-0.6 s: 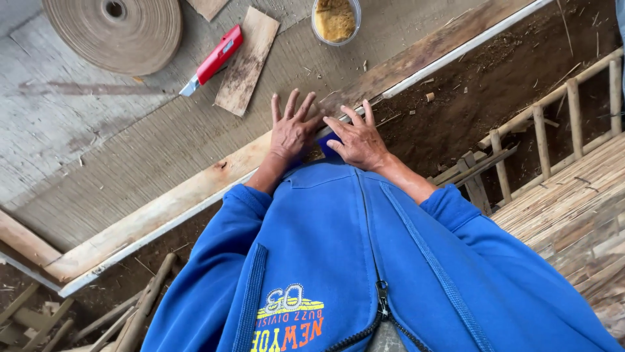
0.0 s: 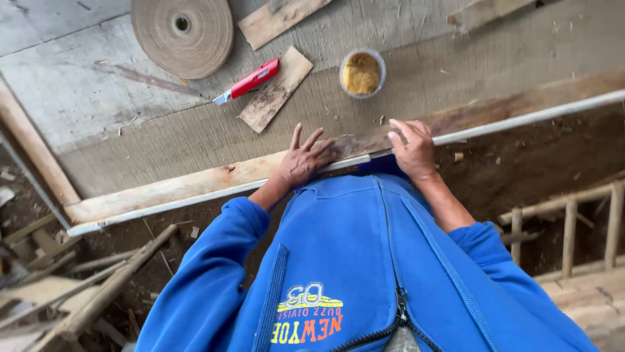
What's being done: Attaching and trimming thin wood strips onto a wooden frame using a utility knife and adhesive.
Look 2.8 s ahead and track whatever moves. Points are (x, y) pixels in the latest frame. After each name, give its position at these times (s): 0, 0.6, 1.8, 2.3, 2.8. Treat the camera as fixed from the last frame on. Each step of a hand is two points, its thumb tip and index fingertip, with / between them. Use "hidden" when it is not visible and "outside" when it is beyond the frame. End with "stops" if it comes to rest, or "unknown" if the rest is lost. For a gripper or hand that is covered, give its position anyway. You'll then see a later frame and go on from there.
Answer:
large brown roll of tape: (182, 24) (182, 24) (182, 24) (193, 22) (212, 24)
short wide stained wood veneer piece: (280, 17) (280, 17) (280, 17) (280, 17) (323, 22)
left hand: (328, 167)/(335, 157) (324, 185)/(325, 153) (197, 88)/(182, 89) (150, 8)/(148, 25) outside/(160, 32)
right hand: (389, 133)/(390, 120) (458, 103)/(458, 92) (411, 49)/(410, 33) (377, 65)/(385, 37) (382, 53)/(380, 45)

